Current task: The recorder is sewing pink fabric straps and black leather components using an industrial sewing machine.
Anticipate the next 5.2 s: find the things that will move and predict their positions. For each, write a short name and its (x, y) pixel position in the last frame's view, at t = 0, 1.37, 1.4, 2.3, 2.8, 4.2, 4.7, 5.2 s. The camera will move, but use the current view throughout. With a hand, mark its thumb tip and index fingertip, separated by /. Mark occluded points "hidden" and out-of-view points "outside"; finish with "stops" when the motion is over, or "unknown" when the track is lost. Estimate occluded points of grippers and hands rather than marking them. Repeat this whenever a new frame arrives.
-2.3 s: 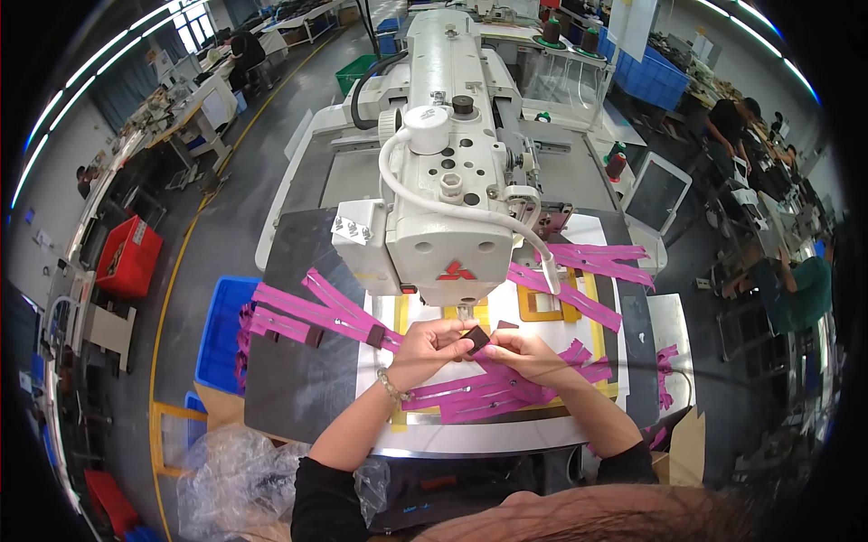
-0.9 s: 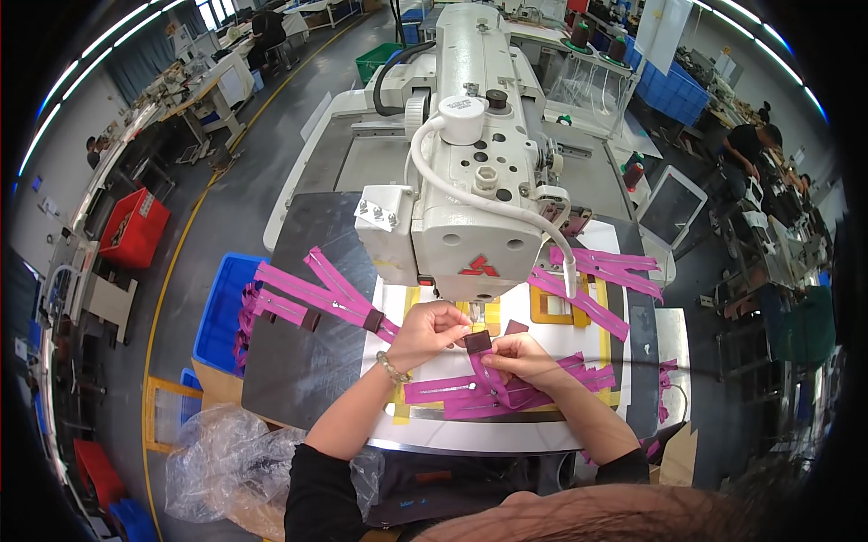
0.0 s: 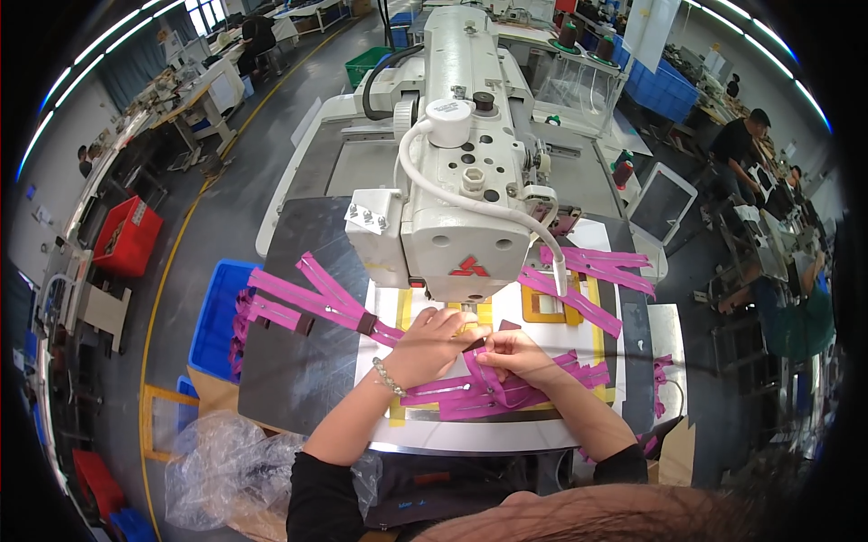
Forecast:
pink zipper with dark leather tab: (487, 375) (314, 321) stops
small dark leather piece: (510, 327) (506, 335) (505, 335) (509, 336) (499, 347) (470, 337) stops
left hand: (455, 350)/(477, 331) (426, 321)/(411, 334) (437, 331)/(421, 344) (470, 356)/(474, 349) (470, 357)/(482, 344) (463, 351)/(461, 345) (472, 340)/(456, 343) (472, 338)/(458, 343)
right hand: (480, 358)/(488, 363) (509, 346)/(521, 318) (509, 349)/(520, 322) (506, 349)/(511, 315) (501, 337)/(500, 336) (476, 352)/(472, 338) stops

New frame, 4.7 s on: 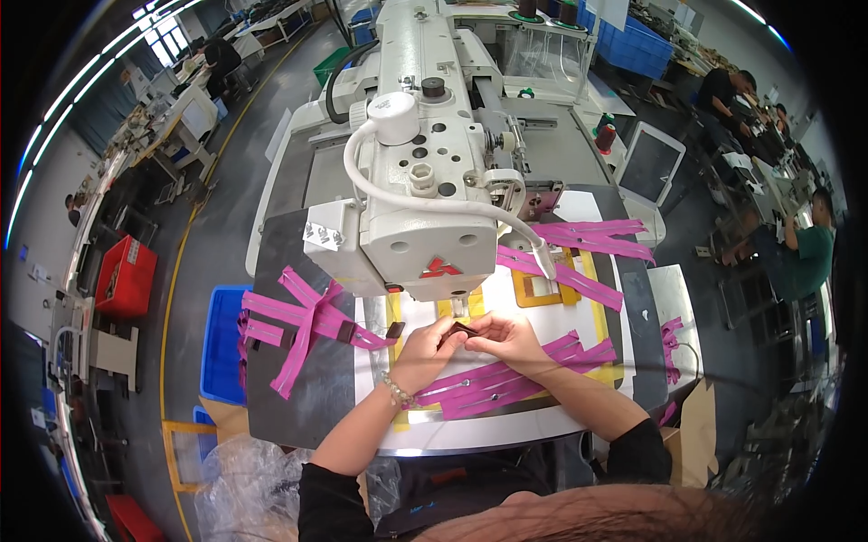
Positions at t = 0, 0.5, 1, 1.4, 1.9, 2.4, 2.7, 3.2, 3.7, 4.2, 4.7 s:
small dark leather piece: (461, 329) (459, 330) (461, 330) (460, 328) (458, 329) (460, 338) (462, 342) (462, 345) (460, 350) (462, 335) (463, 339)
left hand: (466, 334)/(451, 338) (465, 332)/(452, 339) (465, 334)/(458, 336) (465, 334)/(455, 338) (464, 334)/(447, 342) (464, 343)/(455, 344) (456, 344)/(456, 345) (459, 347)/(457, 347) (455, 351)/(447, 352) (466, 346)/(463, 345) (461, 332)/(457, 340)
right hand: (469, 342)/(467, 331) (470, 344)/(467, 333) (469, 343)/(467, 332) (468, 342)/(467, 331) (467, 341)/(466, 335) (469, 349)/(472, 350) (469, 350)/(475, 353) (469, 352)/(474, 355) (466, 359)/(469, 357) (468, 342)/(476, 345) (467, 344)/(476, 348)

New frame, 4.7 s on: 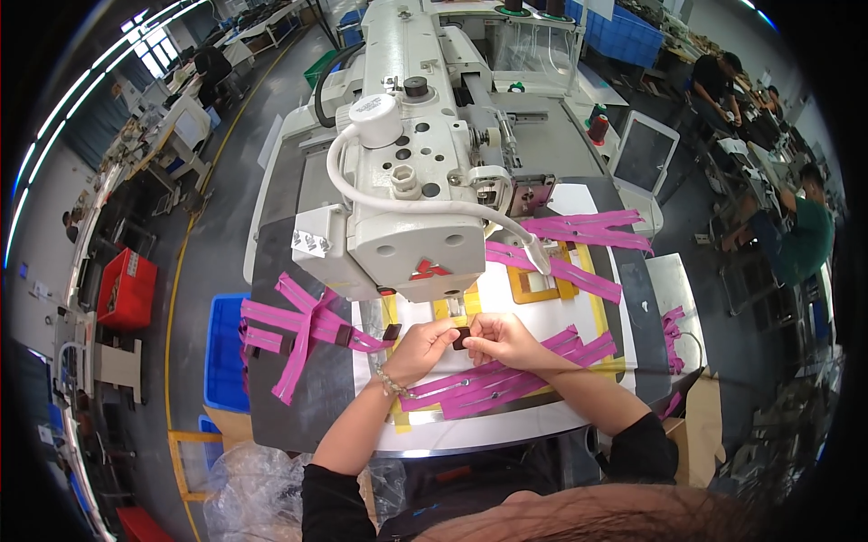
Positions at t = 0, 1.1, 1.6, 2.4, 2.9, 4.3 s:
small dark leather piece: (461, 337) (459, 303) (459, 300) (460, 303) stops
pink zipper strap: (559, 268) (559, 268) (559, 268) (559, 268) (559, 268) (539, 286)
left hand: (458, 331)/(455, 339) (452, 329)/(444, 322) (461, 347)/(460, 322) (451, 338)/(456, 305) (448, 337)/(452, 314) (442, 333)/(448, 319)
right hand: (465, 342)/(475, 346) (459, 301)/(471, 311) (462, 299)/(471, 308) (489, 322)/(484, 313) (485, 320)/(471, 307) (515, 291)/(515, 281)

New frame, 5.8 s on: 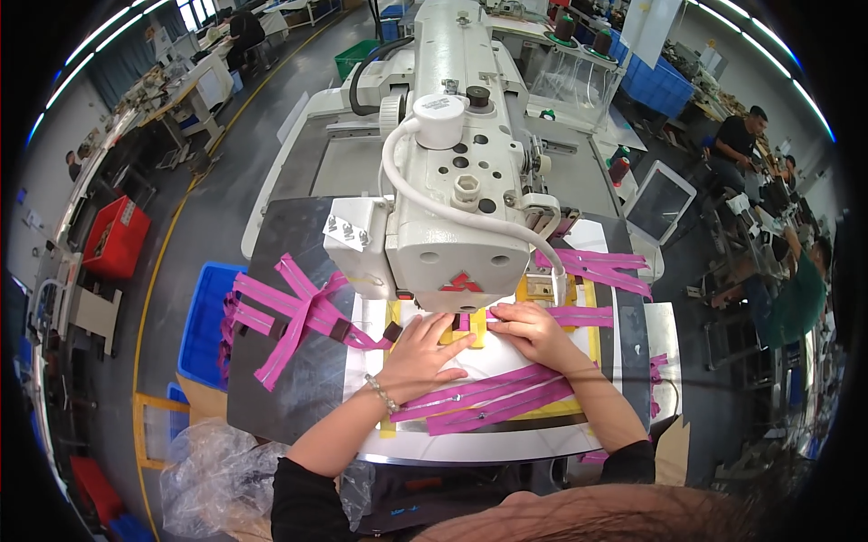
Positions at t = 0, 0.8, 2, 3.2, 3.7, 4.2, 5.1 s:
pink zipper strap: (545, 316) (543, 320) (574, 316) stops
left hand: (464, 373)/(473, 337) (464, 380)/(473, 343) (462, 380)/(461, 352) (451, 390)/(453, 363) (438, 396)/(444, 370) (437, 397)/(445, 374) (452, 379)/(463, 352)

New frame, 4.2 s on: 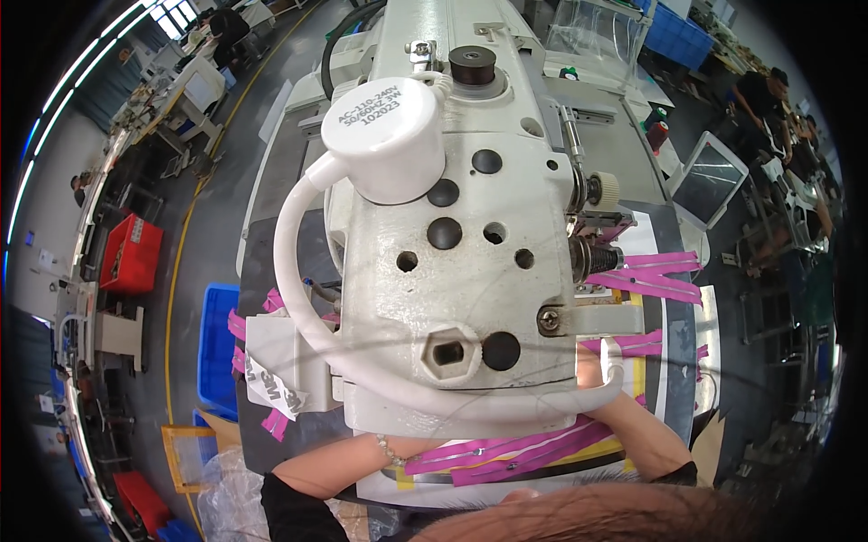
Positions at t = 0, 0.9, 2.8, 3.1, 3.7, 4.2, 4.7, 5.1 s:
pink zipper strap: (631, 346) (628, 348) (599, 352) (591, 352) stops
left hand: (462, 428)/(471, 401) (477, 414)/(489, 387) (475, 390)/(493, 366) (478, 387)/(494, 365) (476, 380)/(484, 359) (461, 377)/(465, 345) (459, 382)/(476, 355) (460, 381)/(474, 354)
right hand: (544, 382)/(525, 366) (552, 375)/(530, 364) (533, 386)/(512, 376) (533, 385)/(511, 376) (499, 391)/(494, 366) (486, 390)/(490, 361) stops

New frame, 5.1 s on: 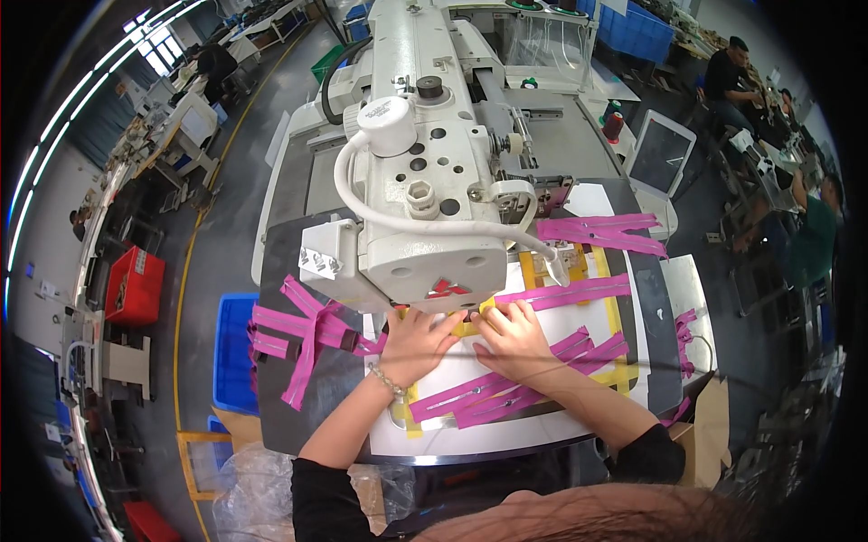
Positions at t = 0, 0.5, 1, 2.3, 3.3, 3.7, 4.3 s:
pink zipper strap: (560, 294) (559, 295) (554, 294) (561, 274) (563, 297) (559, 297) (526, 340)
left hand: (455, 340)/(463, 313) (453, 340)/(462, 312) (451, 337)/(458, 310) (445, 315)/(440, 287) (446, 339)/(422, 306) (439, 336)/(426, 312) (441, 332)/(438, 322)
right hand: (482, 344)/(479, 315) (480, 343)/(479, 316) (478, 343)/(475, 317) (490, 329)/(488, 311) (491, 322)/(494, 310) (482, 285)/(500, 253) (497, 335)/(517, 350)

